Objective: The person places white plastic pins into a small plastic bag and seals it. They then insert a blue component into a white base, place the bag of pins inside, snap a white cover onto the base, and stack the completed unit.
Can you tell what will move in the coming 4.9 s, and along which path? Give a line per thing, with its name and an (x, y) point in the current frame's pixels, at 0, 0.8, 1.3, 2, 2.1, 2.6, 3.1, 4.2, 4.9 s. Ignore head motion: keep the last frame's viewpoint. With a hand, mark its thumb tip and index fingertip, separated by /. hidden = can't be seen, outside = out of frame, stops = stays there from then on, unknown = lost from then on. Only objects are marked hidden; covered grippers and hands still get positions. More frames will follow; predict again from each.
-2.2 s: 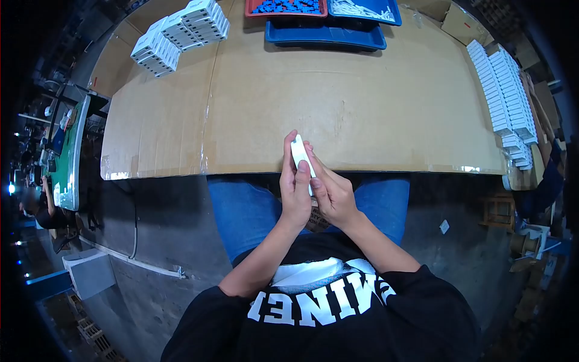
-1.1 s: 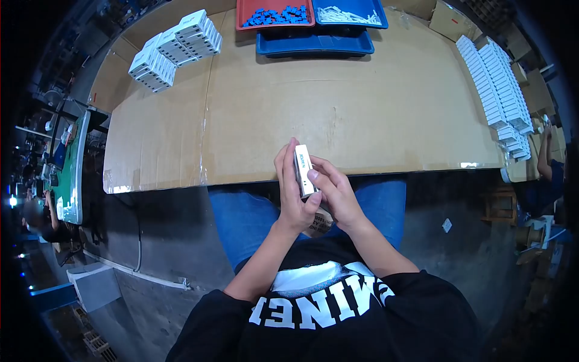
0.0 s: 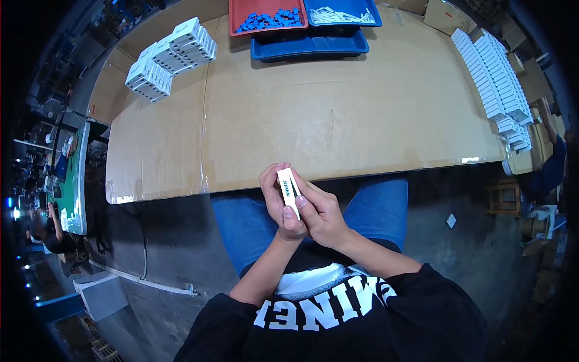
white plastic case: (289, 191) (308, 182) (319, 193) (301, 170) (293, 170) (298, 172) (297, 174) (296, 177) (292, 178)
left hand: (289, 208)/(278, 165) (278, 167)/(309, 152) (293, 168)/(328, 169) (296, 171)/(292, 153) (278, 169)/(294, 156) (295, 168)/(298, 161) (293, 169)/(301, 164) (276, 177)/(280, 146) (282, 187)/(286, 151)
right hand: (297, 200)/(294, 170) (310, 218)/(304, 169) (311, 220)/(315, 171) (321, 174)/(312, 149) (314, 190)/(303, 164) (312, 191)/(309, 166) (310, 189)/(307, 169) (302, 195)/(302, 162) (300, 199)/(300, 171)

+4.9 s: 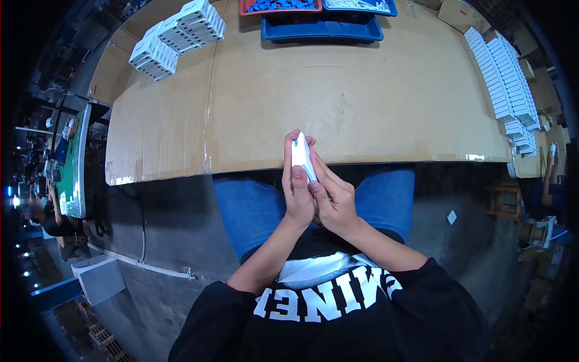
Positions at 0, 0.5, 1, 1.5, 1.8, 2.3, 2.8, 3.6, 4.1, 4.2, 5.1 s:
white plastic case: (302, 160) (303, 165) (309, 162) (302, 173) (300, 178) (304, 161) (325, 179) (307, 157) (303, 155) (303, 155) (299, 157)
left hand: (293, 169)/(297, 132) (290, 172)/(297, 136) (316, 180)/(292, 130) (310, 188)/(295, 144) (299, 193)/(293, 148) (306, 184)/(285, 133) (300, 155)/(333, 154) (300, 152)/(305, 140) (303, 152)/(303, 141) (303, 152)/(303, 142) (296, 154)/(304, 147)
right hand: (310, 182)/(311, 153) (313, 182)/(314, 156) (325, 158)/(310, 150) (305, 183)/(306, 154) (306, 183)/(304, 156) (321, 174)/(314, 146) (314, 209)/(317, 154) (334, 163)/(323, 140) (316, 177)/(316, 150) (315, 176)/(316, 151) (316, 173)/(312, 154)

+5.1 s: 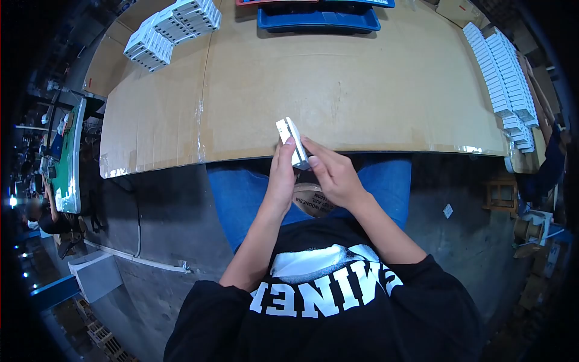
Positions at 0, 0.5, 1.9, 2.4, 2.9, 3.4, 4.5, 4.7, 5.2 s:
white plastic case: (293, 143) (311, 143) (292, 146) (298, 148) (292, 160) (296, 145) (319, 145) (302, 142) (308, 145)
left hand: (290, 140)/(299, 134) (315, 159)/(278, 110) (269, 157)/(285, 117) (305, 166)/(279, 116) (293, 175)/(283, 132) (303, 171)/(282, 119) (322, 147)/(320, 130) (297, 137)/(298, 124) (306, 140)/(303, 127)
right hand: (310, 159)/(307, 140) (319, 149)/(318, 127) (303, 170)/(304, 141) (309, 148)/(302, 133) (297, 166)/(294, 140) (312, 153)/(303, 132) (343, 141)/(327, 121) (316, 171)/(314, 135) (318, 166)/(318, 140)

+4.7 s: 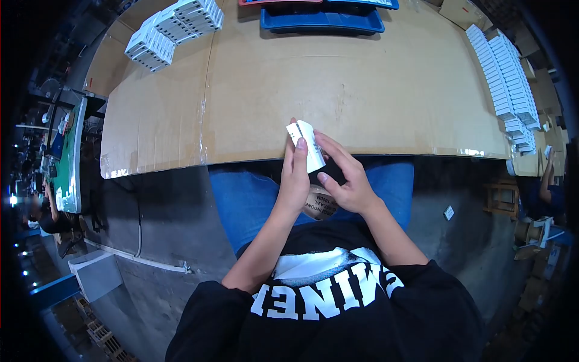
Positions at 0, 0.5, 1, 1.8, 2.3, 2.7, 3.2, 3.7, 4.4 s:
white plastic case: (306, 146) (312, 149) (309, 152) (306, 154) (304, 152) (304, 156) (300, 154) (299, 162) (315, 180)
left hand: (301, 141)/(301, 127) (310, 144)/(306, 130) (304, 146)/(314, 141) (295, 146)/(296, 118) (294, 164)/(296, 119) (291, 163)/(296, 122) (311, 174)/(279, 118) (290, 178)/(295, 136) (287, 150)/(325, 154)
right hand: (320, 175)/(318, 138) (322, 170)/(322, 143) (321, 171)/(320, 147) (311, 174)/(311, 139) (311, 175)/(312, 145) (316, 172)/(315, 144) (307, 154)/(306, 136) (303, 170)/(304, 142) (308, 209)/(302, 157)

